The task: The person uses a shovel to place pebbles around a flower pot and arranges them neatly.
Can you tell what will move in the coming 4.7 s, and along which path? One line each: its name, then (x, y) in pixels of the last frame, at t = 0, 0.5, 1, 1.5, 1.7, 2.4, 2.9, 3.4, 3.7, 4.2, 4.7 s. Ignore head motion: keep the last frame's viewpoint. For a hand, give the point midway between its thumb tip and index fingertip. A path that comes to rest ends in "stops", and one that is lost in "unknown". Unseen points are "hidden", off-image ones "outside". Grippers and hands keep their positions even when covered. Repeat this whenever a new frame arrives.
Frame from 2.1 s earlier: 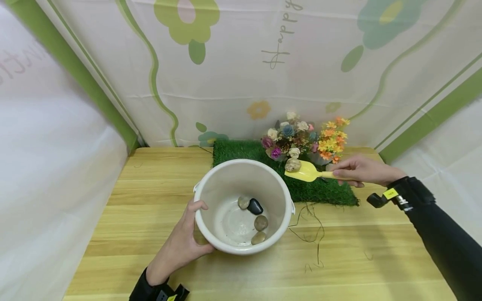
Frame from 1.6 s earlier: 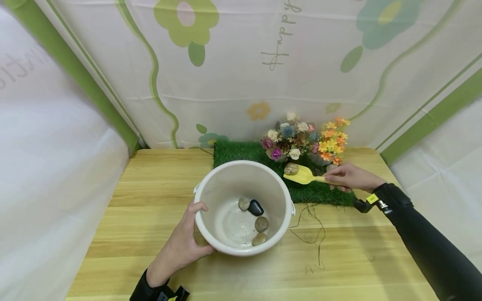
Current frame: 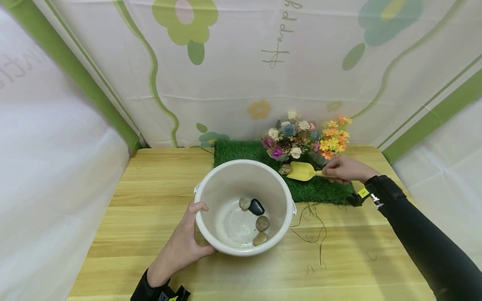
yellow toy shovel: (310, 172) (320, 170) (332, 163) (319, 154) (307, 155) (260, 177) (253, 190) (254, 197) (254, 200) (259, 204) (259, 208)
right hand: (327, 175) (340, 174) (361, 169) (349, 159) (337, 157) (281, 170) (263, 183) (263, 184) (260, 185) (261, 191) (262, 192)

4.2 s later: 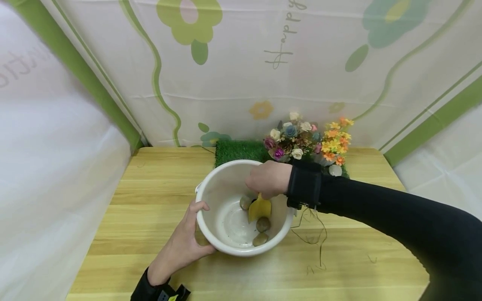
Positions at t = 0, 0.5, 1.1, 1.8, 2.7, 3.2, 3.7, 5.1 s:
yellow toy shovel: (261, 204) (261, 208) (260, 210) (260, 210) (254, 218) (254, 221) (253, 223) (248, 222)
round gray-brown pebble: (264, 224) (262, 231) (261, 234) (261, 234) (254, 242) (255, 244) (253, 246) (245, 246)
flat tan pebble: (260, 240) (256, 243) (252, 244) (252, 244) (240, 245) stops
right hand: (262, 191) (264, 193) (263, 194) (263, 193) (260, 207) (259, 204) (257, 204) (253, 207)

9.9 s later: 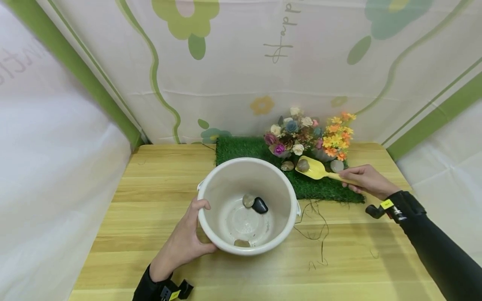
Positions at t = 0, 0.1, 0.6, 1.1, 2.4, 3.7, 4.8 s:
yellow toy shovel: (320, 172) (318, 171) (304, 170) (299, 168) (302, 168) (311, 193) (310, 195)
round gray-brown pebble: (303, 166) (301, 166) (286, 165) (281, 163) (272, 162) stops
right hand: (345, 176) (342, 177) (324, 175) (316, 172) (319, 173) (318, 208) unknown

